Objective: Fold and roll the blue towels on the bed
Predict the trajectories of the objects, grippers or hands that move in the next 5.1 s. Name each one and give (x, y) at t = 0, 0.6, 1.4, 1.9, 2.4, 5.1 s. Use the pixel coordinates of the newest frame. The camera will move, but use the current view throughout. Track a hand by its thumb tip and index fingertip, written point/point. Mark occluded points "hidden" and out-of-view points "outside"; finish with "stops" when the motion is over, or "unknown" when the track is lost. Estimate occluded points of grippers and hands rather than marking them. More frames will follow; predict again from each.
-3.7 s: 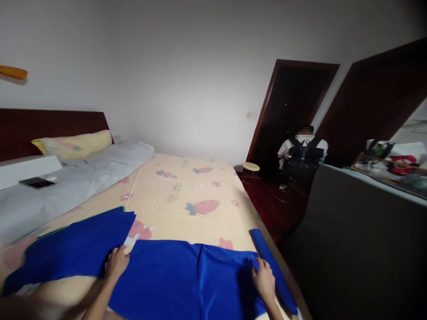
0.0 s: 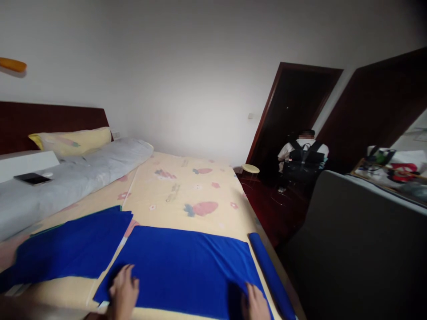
blue towel: (187, 267) (189, 266) (190, 250) (192, 250) (189, 251) (187, 262)
left hand: (133, 279)/(135, 265) (180, 290)/(183, 269) (169, 240)/(169, 230) (171, 236)/(172, 226) (147, 236)/(142, 227) (153, 264)/(151, 248)

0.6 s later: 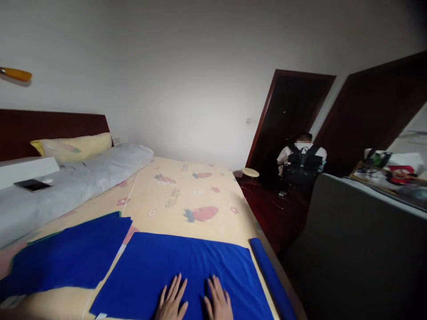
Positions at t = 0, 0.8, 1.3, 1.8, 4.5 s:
blue towel: (188, 273) (190, 256) (191, 256) (189, 257) (186, 268)
left hand: (180, 298)/(183, 276) (168, 245)/(168, 235) (170, 242)/(171, 231) (146, 242)/(140, 233) (152, 271)/(150, 254)
right hand: (208, 297)/(209, 279) (213, 253)/(213, 244) (221, 252)/(222, 240) (235, 257)/(239, 247) (217, 292)/(213, 273)

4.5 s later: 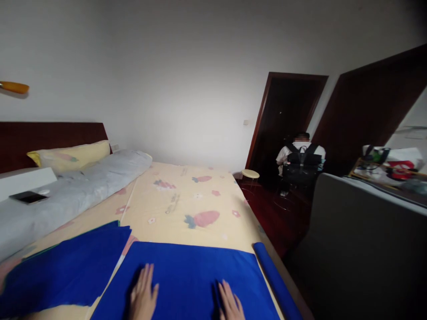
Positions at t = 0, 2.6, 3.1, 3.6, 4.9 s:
blue towel: (188, 280) (190, 278) (191, 271) (201, 268) (192, 244)
left hand: (152, 285)/(150, 267) (198, 250)/(195, 243) (197, 248)/(194, 246) (177, 209)/(173, 213) (154, 207)/(153, 210)

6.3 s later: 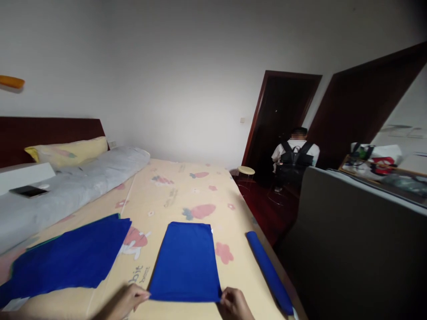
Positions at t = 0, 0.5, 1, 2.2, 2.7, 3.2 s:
blue towel: (187, 260) (187, 263) (187, 264) (189, 245) (188, 244) (188, 240)
left hand: (154, 291)/(139, 308) (174, 295)/(179, 281) (171, 294)/(177, 275) (183, 253)/(189, 241) (167, 230)/(170, 227) (167, 224)/(169, 227)
right hand: (221, 298)/(223, 303) (201, 294)/(198, 284) (201, 294)/(201, 276) (195, 257)/(194, 244) (210, 233)/(210, 230) (215, 227)/(214, 229)

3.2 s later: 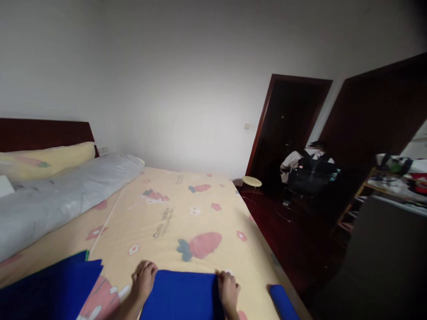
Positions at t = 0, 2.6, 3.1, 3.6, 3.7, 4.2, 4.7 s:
blue towel: (183, 298) outside outside outside outside outside outside
left hand: (154, 268)/(156, 272) outside outside outside outside outside outside

